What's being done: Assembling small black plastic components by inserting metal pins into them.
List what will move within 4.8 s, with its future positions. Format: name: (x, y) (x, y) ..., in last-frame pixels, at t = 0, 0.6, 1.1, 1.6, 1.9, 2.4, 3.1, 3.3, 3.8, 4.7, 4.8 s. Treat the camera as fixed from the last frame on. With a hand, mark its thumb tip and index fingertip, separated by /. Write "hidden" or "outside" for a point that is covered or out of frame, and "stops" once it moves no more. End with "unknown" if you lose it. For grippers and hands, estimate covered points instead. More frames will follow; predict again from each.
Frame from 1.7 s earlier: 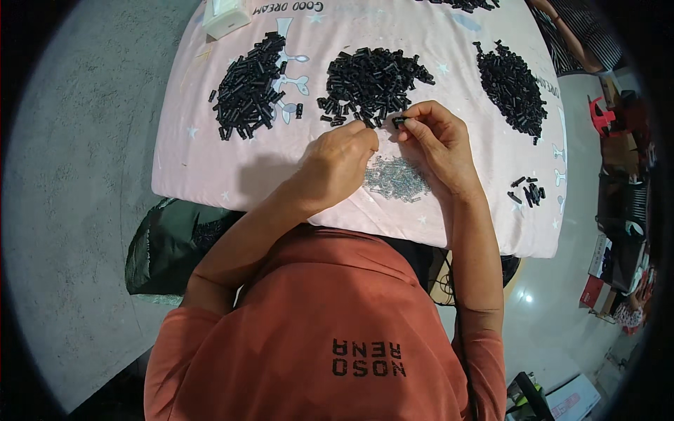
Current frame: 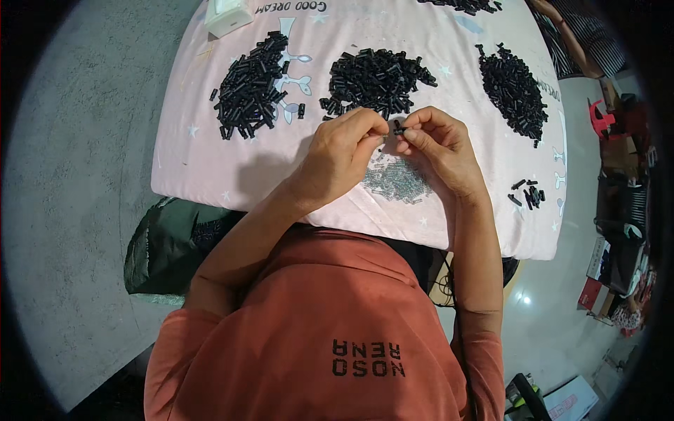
small black plastic housing: (399, 132) (402, 139) (418, 114) (413, 117) (411, 119) (408, 123) (402, 131) (401, 135) stops
small black plastic insert: hidden hidden hidden hidden (343, 137) (346, 138) (395, 133) (393, 136) (393, 136) (395, 142) (396, 142)
left hand: (375, 137)/(379, 132) (390, 144)/(389, 136) (359, 125)/(362, 120) (346, 136)/(356, 121) (339, 141)/(347, 125) (340, 142)/(339, 134) (385, 143)/(385, 137) (381, 145)/(383, 140) (385, 142)/(386, 138) (388, 152)/(390, 143) (391, 153)/(390, 142)
right hand: (407, 130)/(402, 127) (406, 136)/(401, 133) (424, 116)/(421, 109) (419, 120)/(416, 112) unknown

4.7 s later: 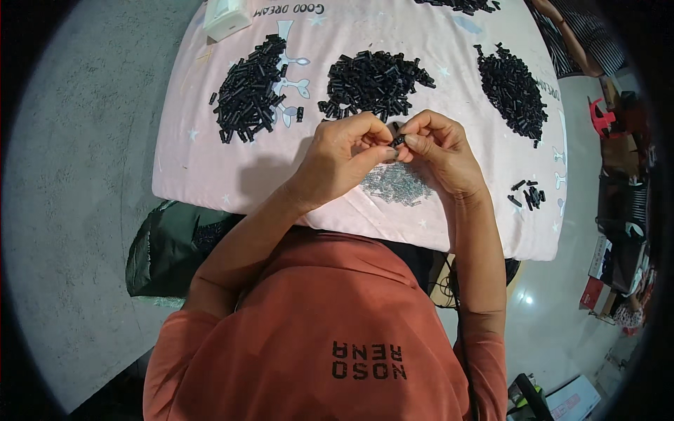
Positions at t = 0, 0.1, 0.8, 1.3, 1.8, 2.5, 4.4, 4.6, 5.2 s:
small black plastic housing: (398, 140) (398, 140) (400, 146) (401, 149) (399, 153) (284, 102) hidden hidden hidden
small black plastic insert: (393, 144) (394, 145) (397, 151) (398, 156) (397, 159) hidden hidden hidden hidden
left hand: (387, 155)/(388, 145) (389, 155)/(388, 145) (394, 159)/(397, 138) (396, 164)/(411, 136) (397, 164)/(406, 143) (290, 111)/(285, 93) (351, 118)/(356, 110) (363, 131)/(365, 128) (350, 132)/(355, 123)
right hand: (406, 138)/(402, 134) (406, 136)/(402, 132) (407, 140)/(403, 129) (409, 141)/(404, 124) (408, 146)/(402, 140) (414, 128)/(406, 119) (419, 119)/(412, 111) (427, 113)/(419, 108) (421, 114)/(415, 109)

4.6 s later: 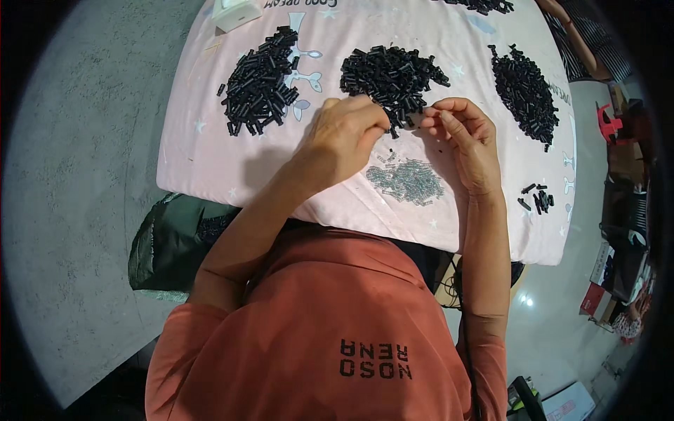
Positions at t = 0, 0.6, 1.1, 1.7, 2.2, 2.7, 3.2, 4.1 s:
left hand: (376, 127)/(378, 124) (363, 127)/(368, 119) (370, 121)/(373, 113) (349, 130)/(351, 124) (359, 137)/(361, 131) (380, 127)/(383, 120) (394, 108)/(401, 101) (393, 115)/(400, 108)
right hand: (441, 112)/(434, 106) (436, 112)/(429, 107) (432, 117)/(425, 111) (429, 118)/(423, 112) (429, 118)/(423, 112) (440, 109)/(433, 103) (433, 113)/(430, 107) (430, 116)/(426, 110)

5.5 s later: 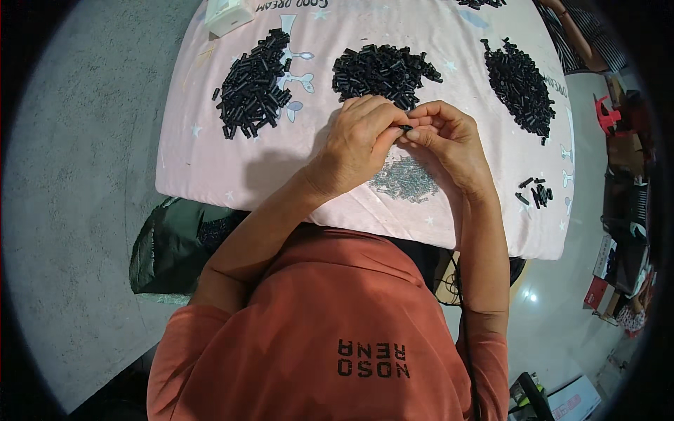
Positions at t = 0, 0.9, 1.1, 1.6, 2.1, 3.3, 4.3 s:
small black plastic insert: hidden hidden hidden hidden hidden (364, 138) (398, 137)
left hand: (396, 129)/(399, 122) (356, 170)/(361, 166) (362, 160)/(367, 156) (371, 149)/(373, 146) (388, 135)/(391, 131) (355, 137)/(360, 131) (390, 141)/(390, 139)
right hand: (410, 132)/(409, 116) (413, 127)/(407, 117) (414, 125)/(408, 115) (412, 127)/(406, 121) (409, 133)/(402, 127) (413, 128)/(406, 122) (409, 137)/(402, 131)

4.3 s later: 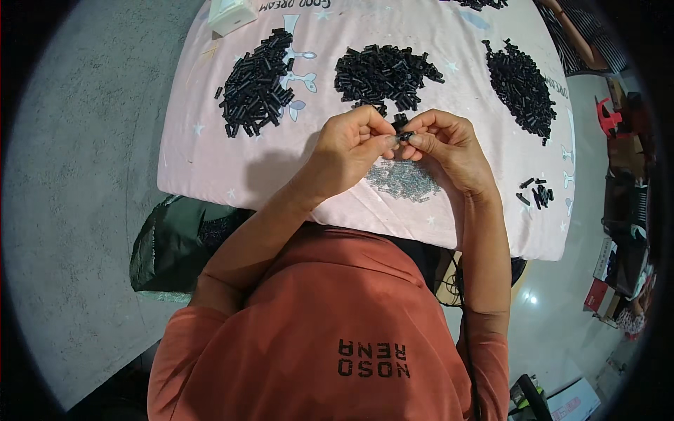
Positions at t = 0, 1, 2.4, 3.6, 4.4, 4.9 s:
small black plastic housing: (406, 136) (405, 132) (411, 134) (405, 147) (408, 154) (409, 151)
left hand: (391, 141)/(392, 139) (395, 136)/(396, 132) (394, 140)/(397, 140) (403, 163)/(420, 137) (411, 164)/(409, 147) (412, 162)/(408, 146)
right hand: (410, 137)/(403, 130) (412, 133)/(404, 125) (417, 133)/(409, 125) (412, 141)/(407, 109) (410, 148)/(405, 116) (410, 149)/(404, 114)

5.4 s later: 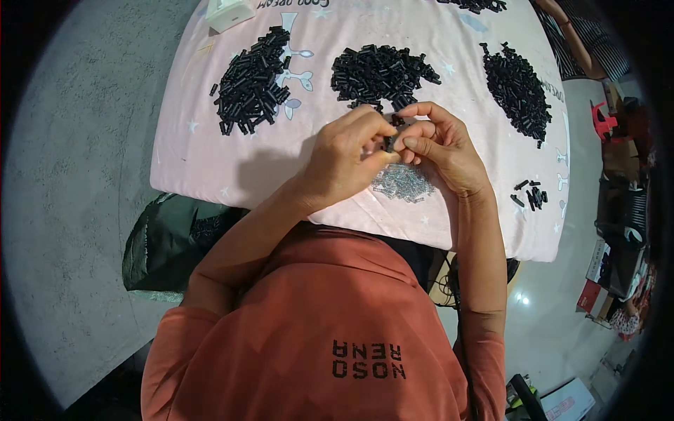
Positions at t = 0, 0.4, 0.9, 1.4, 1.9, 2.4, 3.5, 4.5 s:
small black plastic housing: (389, 144) (315, 125) (308, 117) (303, 111) (292, 106) (292, 106) (292, 106) hidden
left hand: (389, 153)/(386, 137) (321, 131)/(312, 121) (314, 127)/(307, 112) (309, 122)/(303, 104) (341, 126)/(344, 122) (375, 130)/(383, 122) (373, 125)/(386, 114) (347, 103)/(355, 95)
right hand: (405, 139)/(400, 114) (422, 119)/(417, 103) unknown

